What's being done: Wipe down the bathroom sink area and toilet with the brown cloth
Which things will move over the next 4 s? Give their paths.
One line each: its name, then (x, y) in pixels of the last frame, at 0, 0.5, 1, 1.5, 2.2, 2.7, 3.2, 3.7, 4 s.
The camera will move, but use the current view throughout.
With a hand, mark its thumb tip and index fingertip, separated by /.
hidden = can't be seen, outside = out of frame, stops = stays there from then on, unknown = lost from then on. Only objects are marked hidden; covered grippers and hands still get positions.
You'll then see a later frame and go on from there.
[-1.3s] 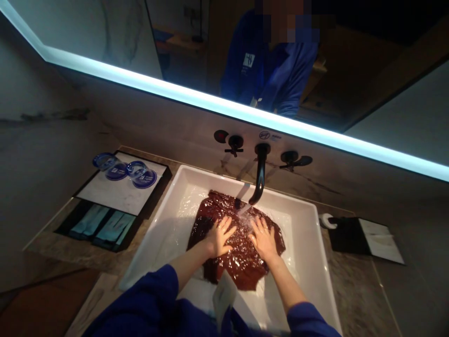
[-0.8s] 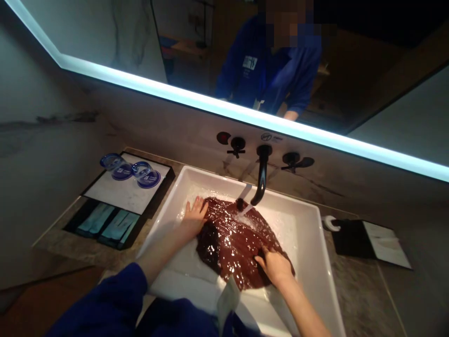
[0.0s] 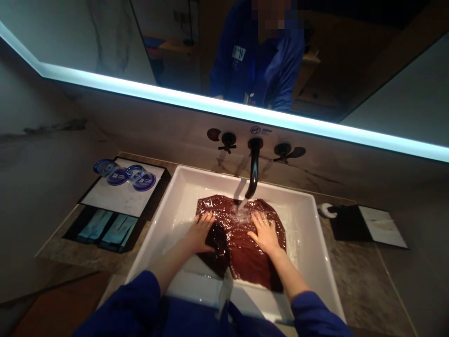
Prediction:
brown cloth: (239, 240) (240, 240) (237, 239) (235, 241) (235, 235) (234, 240) (235, 247) (276, 212) (251, 219)
left hand: (212, 252)/(214, 219) (213, 226)/(213, 207) (216, 230)/(211, 207) (213, 222)/(215, 209) (208, 248)/(213, 216) (210, 198)/(213, 192) (210, 208)/(211, 210) (212, 169)/(217, 170) (206, 199)/(210, 202)
right hand: (249, 230)/(252, 215) (211, 222)/(210, 206) (239, 219)/(241, 207) (253, 230)/(257, 215) (265, 246)/(264, 228) (253, 213)/(252, 205) (269, 220)/(269, 223) (378, 212)/(360, 204) (295, 218)/(298, 223)

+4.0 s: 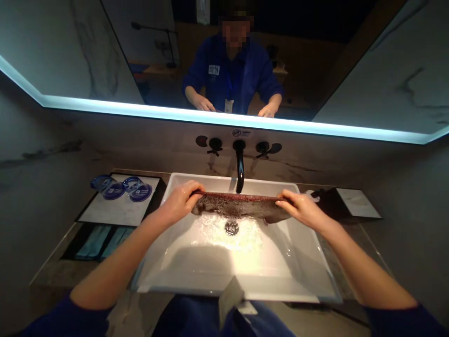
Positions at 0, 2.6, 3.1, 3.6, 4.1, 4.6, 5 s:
brown cloth: (241, 206) (225, 218) (212, 219) (232, 225) (228, 242) (229, 239) (236, 238)
right hand: (276, 200)/(281, 205) (240, 214)/(241, 210) (194, 243)/(201, 242) (250, 211)/(256, 217) (250, 223)/(250, 214) (249, 215)/(248, 215) (276, 211)/(277, 215)

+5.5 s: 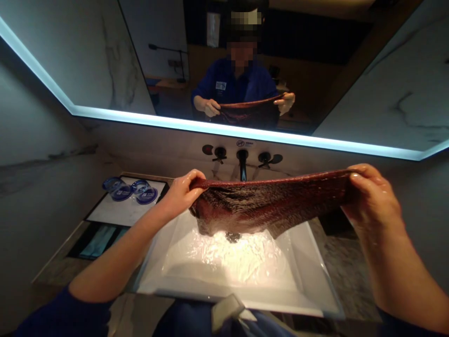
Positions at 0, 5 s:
brown cloth: (263, 203) (220, 227)
left hand: (201, 188)/(203, 185) (203, 216)/(204, 210)
right hand: (344, 174)/(346, 174) (240, 228)/(236, 215)

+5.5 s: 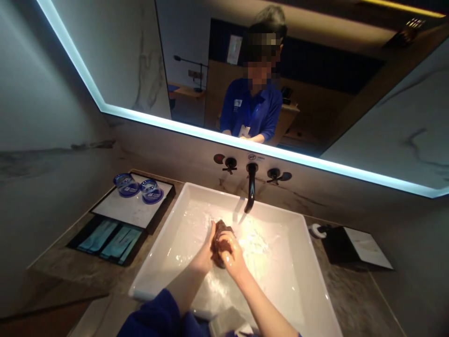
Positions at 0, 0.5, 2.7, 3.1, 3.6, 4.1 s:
brown cloth: (222, 242) (222, 241) (233, 239) (235, 241) (240, 237) (239, 238)
right hand: (221, 251)/(216, 245) (212, 234)/(214, 235) (247, 232)/(252, 229) (247, 246)/(247, 230) (233, 244)/(234, 226) (268, 254)/(268, 237)

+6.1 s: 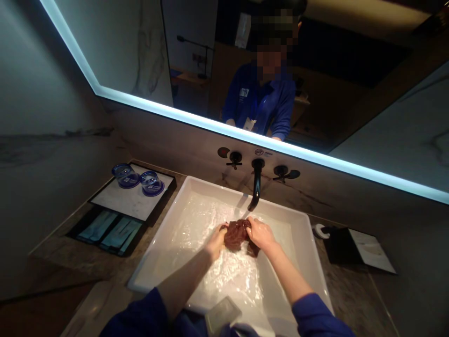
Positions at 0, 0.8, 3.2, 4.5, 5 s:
brown cloth: (238, 235) (234, 229) (224, 236) (208, 233) (222, 239)
right hand: (247, 227)/(245, 223) (234, 232)/(234, 221) (229, 253)/(231, 228) (231, 258)/(226, 257) (240, 215)/(223, 213)

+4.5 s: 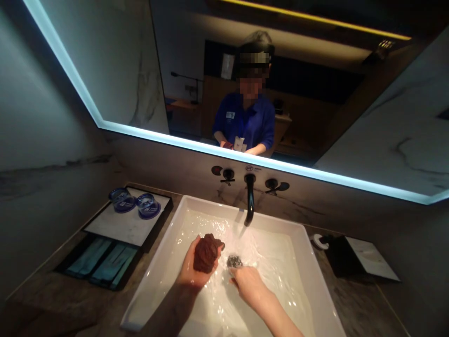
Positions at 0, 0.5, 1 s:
brown cloth: (207, 253) (222, 259) (225, 267)
left hand: (203, 237)/(211, 238) (214, 242)/(226, 238) (233, 269)/(233, 252)
right hand: (232, 279)/(227, 279) (237, 231)/(221, 231) (219, 234)/(220, 240)

